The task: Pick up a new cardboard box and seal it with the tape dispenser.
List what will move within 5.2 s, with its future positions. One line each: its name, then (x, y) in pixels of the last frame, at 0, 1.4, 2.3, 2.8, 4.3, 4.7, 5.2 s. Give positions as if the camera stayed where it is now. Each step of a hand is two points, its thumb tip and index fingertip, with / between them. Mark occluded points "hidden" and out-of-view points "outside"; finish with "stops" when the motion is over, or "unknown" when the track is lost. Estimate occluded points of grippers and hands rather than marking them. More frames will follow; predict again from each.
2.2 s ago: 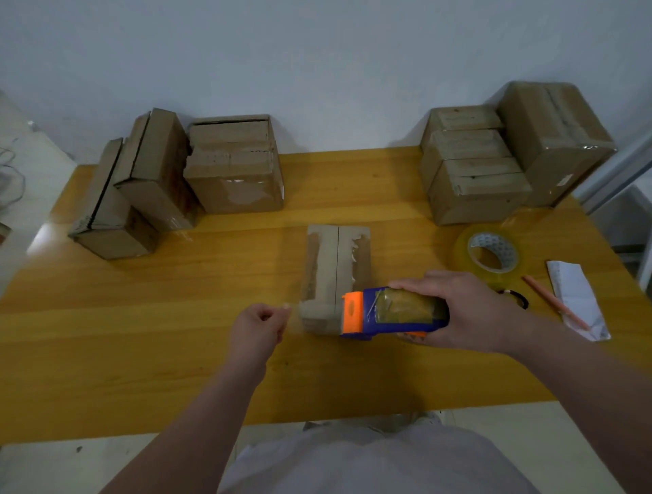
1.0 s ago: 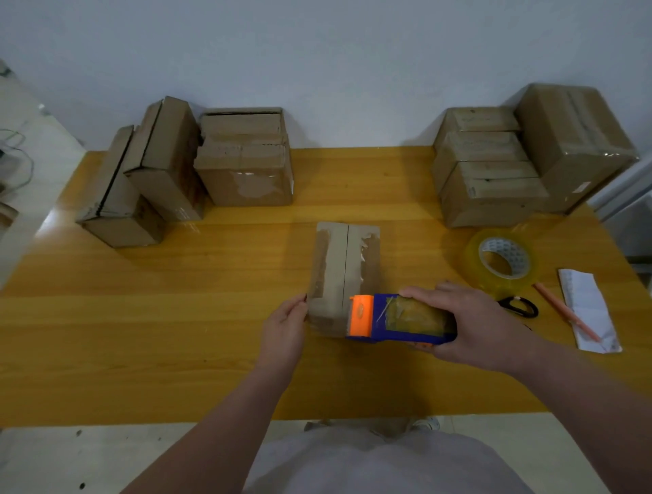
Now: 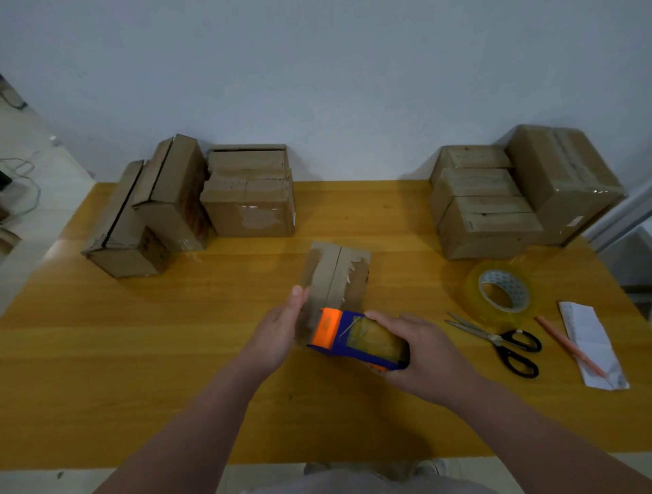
small cardboard box with torn patches: (334, 287) (340, 289) (351, 294) (348, 298) (357, 340) stops
orange and blue tape dispenser: (360, 340) (424, 348) (436, 353) (447, 385) (476, 376) stops
left hand: (298, 286)/(310, 283) (348, 347)/(347, 308) (360, 367)/(361, 322) (365, 378)/(361, 318) (348, 282)/(347, 288) (357, 295)/(357, 292) (359, 290)/(361, 287)
right hand: (371, 367)/(362, 305) (439, 393)/(415, 319) (401, 357)/(384, 314) (413, 363)/(404, 331) (357, 349)/(377, 283) (359, 353)/(386, 282) (378, 301)/(384, 284)

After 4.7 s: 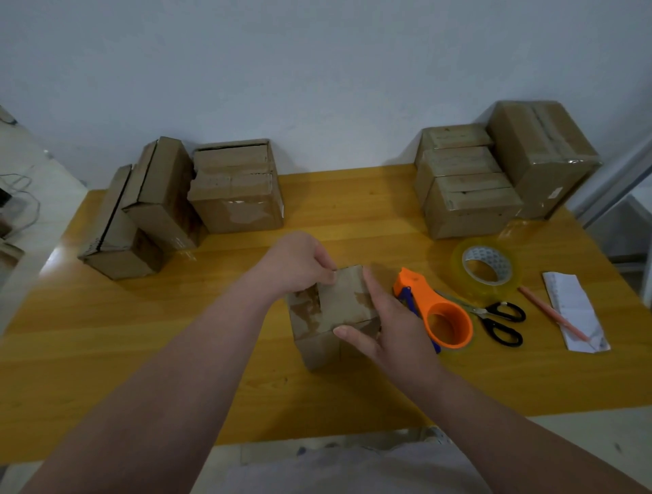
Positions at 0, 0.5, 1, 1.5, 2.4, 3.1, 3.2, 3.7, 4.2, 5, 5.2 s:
left hand: (338, 277)/(337, 274) (339, 272)/(342, 269) (339, 274)/(341, 259) (311, 287)/(279, 244) (333, 318)/(325, 282) (332, 327)/(331, 290) (326, 330)/(332, 303) (317, 323)/(330, 297) stops
right hand: (337, 329)/(364, 263) (355, 281)/(362, 265) (344, 269)/(356, 276) (303, 273)/(297, 252) (325, 264)/(324, 264) (332, 262)/(332, 265) (332, 263)/(331, 266) (327, 291)/(305, 274) (342, 298)/(309, 277) (346, 354)/(334, 290) (351, 350)/(353, 264)

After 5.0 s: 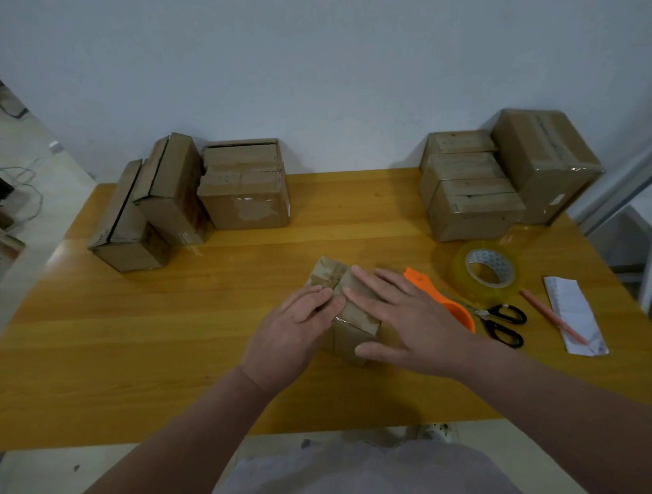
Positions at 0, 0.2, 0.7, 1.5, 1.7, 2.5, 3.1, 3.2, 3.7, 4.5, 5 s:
small cardboard box with torn patches: (342, 311) (344, 309) (341, 307) (309, 289) (302, 289) (328, 295) (330, 299) (331, 301) (328, 303) (322, 305) (322, 305)
orange and blue tape dispenser: (440, 304) (440, 304) (440, 304) (440, 304) (440, 304) (440, 304) (431, 299) (430, 297) (394, 250) (352, 304) (365, 348)
left hand: (326, 316)/(336, 294) (327, 316)/(338, 293) (323, 311)/(335, 295) (292, 265)/(260, 246) (268, 257)/(250, 262) (298, 256)/(304, 264) (313, 293)/(314, 261) (314, 295)/(314, 264) (308, 281)/(301, 261) (294, 294)/(294, 293) (277, 329)/(276, 346)
right hand: (355, 347)/(343, 285) (359, 343)/(363, 260) (358, 354)/(331, 252) (340, 347)/(354, 269) (331, 342)/(350, 261) (335, 283)/(340, 231) (432, 322)/(425, 291) (434, 321)/(424, 282) (380, 277)/(411, 235) (368, 325)/(353, 264) (382, 377)/(356, 316)

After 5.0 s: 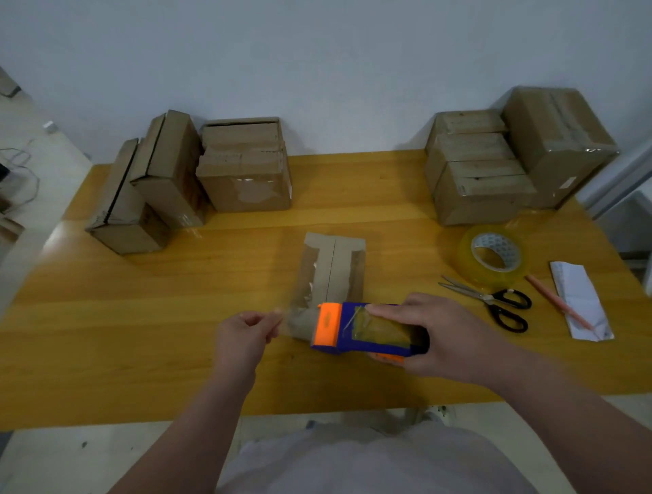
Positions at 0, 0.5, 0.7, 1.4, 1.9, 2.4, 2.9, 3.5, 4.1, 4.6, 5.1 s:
small cardboard box with torn patches: (330, 285) (330, 285) (330, 285) (328, 278) (355, 281) (369, 289) (395, 294) (405, 294) (430, 291) (429, 292) (394, 293)
orange and blue tape dispenser: (370, 331) (353, 331) (355, 332) (354, 329) (373, 337) (423, 340) (426, 340) (455, 337) (512, 333) (467, 347) (485, 349)
left hand: (279, 312)/(279, 329) (276, 313)/(279, 331) (281, 315)/(284, 335) (302, 335)/(282, 300) (304, 385)/(303, 302) (303, 386)/(306, 304) (369, 351)/(333, 305) (391, 353)/(355, 306) (407, 352)/(364, 306) (406, 346)/(365, 306) (353, 359)/(361, 301)
right hand: (386, 360)/(361, 299) (377, 353)/(342, 299) (376, 353)/(346, 300) (375, 352)/(344, 297) (374, 353)/(343, 299) (416, 354)/(378, 298) (409, 353)/(377, 295) (431, 346)/(399, 295) (476, 351)/(438, 298) (418, 347)/(388, 309) (431, 343)/(409, 305)

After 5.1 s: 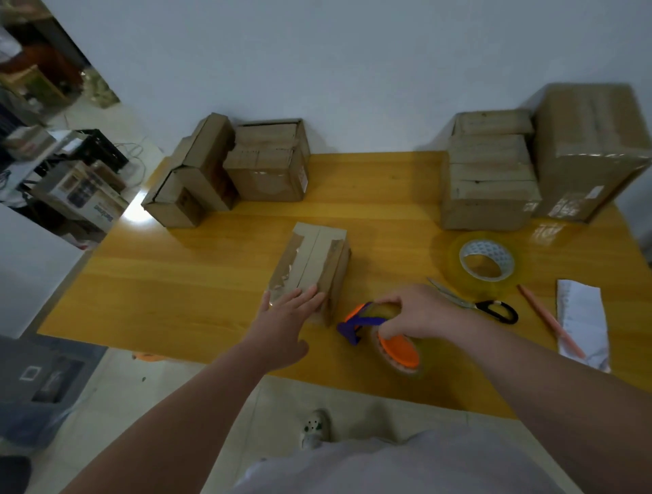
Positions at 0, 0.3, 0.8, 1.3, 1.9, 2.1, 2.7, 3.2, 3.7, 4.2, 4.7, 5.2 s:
small cardboard box with torn patches: (311, 271) (311, 269) (302, 261) (313, 283) (314, 283) (315, 280) (314, 278) (301, 277) (297, 271) (292, 269) (286, 263) (284, 264)
orange and blue tape dispenser: (385, 334) (411, 282) (386, 283) stops
left hand: (308, 335)/(325, 286) (285, 334)/(309, 301) (290, 223)/(286, 234) (304, 237)/(303, 244) (284, 286)/(292, 264) (284, 269)/(287, 261) (287, 248)/(289, 231) (304, 300)/(323, 269) (295, 294)/(305, 277) (286, 292)/(291, 277) (267, 281)/(281, 264) (271, 287)/(278, 259)
right hand: (373, 331)/(371, 297) (408, 310)/(400, 266) (326, 283)/(347, 230) (327, 260)/(343, 236) (328, 254)/(342, 250) (326, 258)/(338, 255) (312, 273)/(349, 244) (331, 268)/(330, 249) (308, 263)/(308, 265) (307, 256)/(325, 286) (302, 245)/(313, 224) (278, 263)/(315, 223)

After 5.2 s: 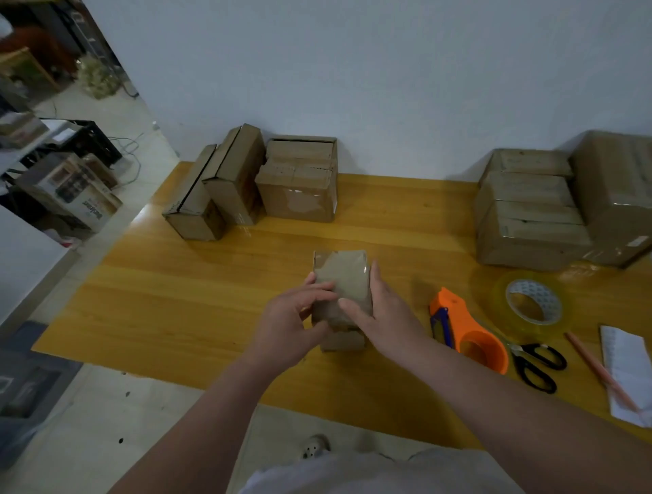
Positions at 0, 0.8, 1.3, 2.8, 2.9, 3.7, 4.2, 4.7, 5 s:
small cardboard box with torn patches: (341, 298) (341, 301) (342, 303) (311, 268) (308, 269) (357, 226) (423, 171) (449, 167) (447, 169)
left hand: (327, 323)/(336, 294) (330, 325)/(332, 301) (331, 326)/(334, 303) (295, 268)/(285, 259) (296, 266)/(274, 259) (336, 220)/(327, 221) (406, 166)/(389, 177) (422, 176)/(417, 182) (397, 152)/(397, 149)
right hand: (336, 297)/(371, 255) (342, 341)/(354, 242) (346, 333)/(351, 251) (338, 332)/(335, 284) (330, 329)/(324, 286) (364, 253)/(374, 208) (438, 199)/(450, 173) (437, 197)/(449, 183) (424, 198)/(431, 190)

